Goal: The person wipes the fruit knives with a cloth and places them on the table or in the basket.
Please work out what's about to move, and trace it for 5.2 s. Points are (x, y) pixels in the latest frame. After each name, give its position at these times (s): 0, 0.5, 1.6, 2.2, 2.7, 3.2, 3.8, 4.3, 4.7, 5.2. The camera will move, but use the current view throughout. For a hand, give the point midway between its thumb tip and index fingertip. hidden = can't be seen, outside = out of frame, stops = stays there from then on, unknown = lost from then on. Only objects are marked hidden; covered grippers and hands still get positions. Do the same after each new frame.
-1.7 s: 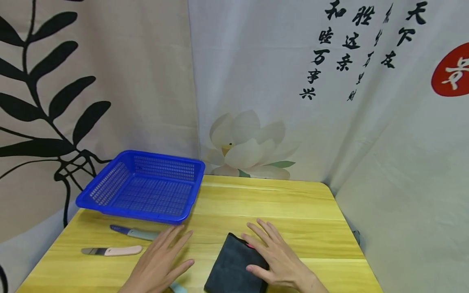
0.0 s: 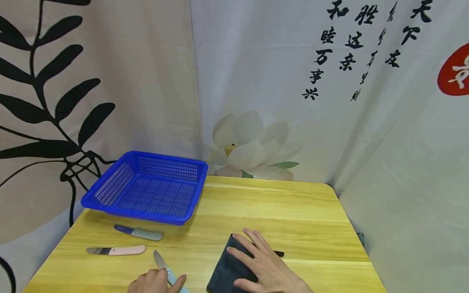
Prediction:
light blue-handled fruit knife: (169, 273) (176, 260) (199, 241) (203, 231) (205, 227) (207, 222) (218, 217) (217, 226) (218, 224) (220, 222)
dark gray cloth: (238, 269) (238, 269) (239, 267) (245, 273) (251, 268) (264, 245) (256, 226) (248, 220) (251, 218) (261, 212)
left hand: (172, 284) (168, 278) (191, 252) (197, 240) (198, 231) (203, 227) (213, 223) (219, 226) (217, 226) (215, 228)
right hand: (227, 263) (223, 269) (219, 284) (223, 284) (233, 266) (249, 238) (244, 219) (231, 219) (234, 216) (243, 209)

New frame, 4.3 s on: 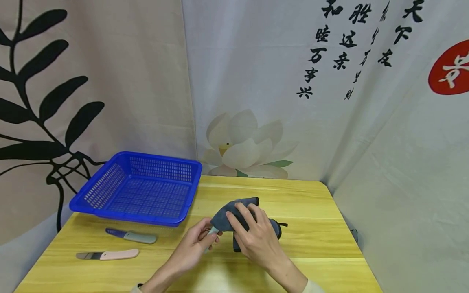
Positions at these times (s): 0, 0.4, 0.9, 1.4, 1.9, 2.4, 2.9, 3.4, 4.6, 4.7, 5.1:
light blue-handled fruit knife: (213, 231) (215, 228) (218, 225) (215, 224) (216, 223) (209, 233) (211, 233) (222, 228) (216, 233) (210, 234) (209, 234)
dark gray cloth: (244, 221) (247, 219) (257, 213) (272, 208) (260, 214) (243, 226) (244, 224) (256, 215) (246, 225) stops
right hand: (226, 220) (229, 217) (239, 209) (255, 202) (245, 208) (224, 224) (226, 223) (237, 213) (229, 223) (226, 226) (225, 226)

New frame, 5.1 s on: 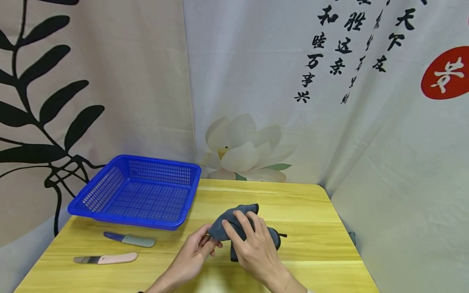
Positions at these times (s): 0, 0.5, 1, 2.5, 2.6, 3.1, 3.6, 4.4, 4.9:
light blue-handled fruit knife: (208, 237) (220, 232) (220, 231) (210, 236) (214, 235) (219, 229) (219, 230) (213, 235) (213, 236)
dark gray cloth: (243, 229) (249, 222) (260, 215) (242, 227) (244, 226) (253, 217) (269, 209) (244, 228) (243, 227)
right hand: (224, 228) (231, 220) (241, 210) (224, 226) (226, 224) (235, 213) (252, 203) (226, 226) (226, 226)

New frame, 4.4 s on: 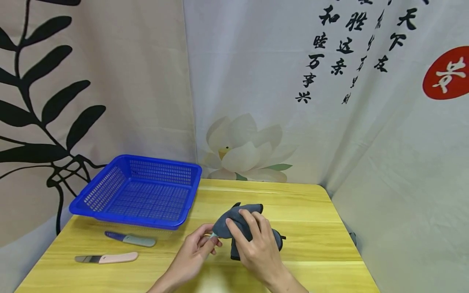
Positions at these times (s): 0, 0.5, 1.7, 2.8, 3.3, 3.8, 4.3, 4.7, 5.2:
dark gray cloth: (245, 228) (243, 227) (268, 212) (251, 230) (249, 230) (261, 222) (270, 218) (248, 228) (248, 228)
left hand: (215, 231) (215, 232) (211, 236) (203, 231) stops
right hand: (227, 226) (226, 226) (250, 206) (233, 228) (231, 229) (242, 220) (251, 215) (230, 228) (229, 228)

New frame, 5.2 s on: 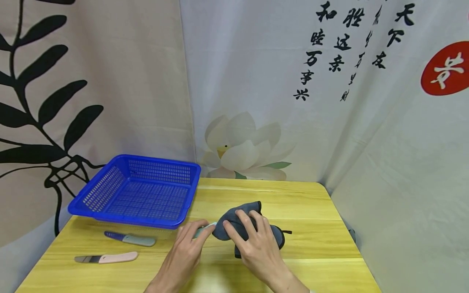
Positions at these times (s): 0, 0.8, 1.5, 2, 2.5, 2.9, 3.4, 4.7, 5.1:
dark gray cloth: (246, 226) (262, 218) (256, 221) (245, 226) (251, 222) (260, 218) (270, 216) (259, 220) (270, 215)
right hand: (228, 227) (244, 216) (238, 220) (226, 231) (231, 224) (241, 219) (252, 214) (239, 221) (251, 214)

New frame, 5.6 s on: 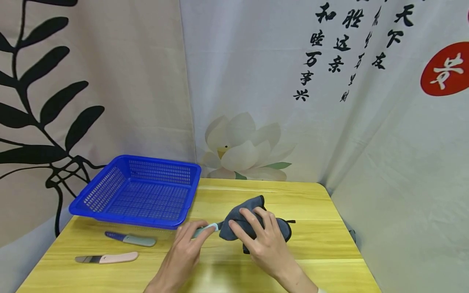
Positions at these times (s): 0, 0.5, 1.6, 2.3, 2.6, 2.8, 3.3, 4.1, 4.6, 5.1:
light blue-handled fruit knife: (214, 227) (212, 228) (209, 226) (212, 226) (214, 228) (214, 229) (213, 229) (185, 211) (164, 191) (161, 180)
dark gray cloth: (253, 222) (247, 226) (273, 215) (246, 225) (249, 224) (253, 222) (262, 219) (280, 227) (285, 236) (286, 240)
left hand: (200, 234) (202, 234) (197, 231) (203, 233) (202, 233) (202, 234) (202, 234) (178, 214) (158, 194) (155, 182)
right hand: (233, 225) (228, 231) (255, 215) (225, 230) (227, 230) (232, 227) (241, 222) (263, 223) (268, 231) (269, 235)

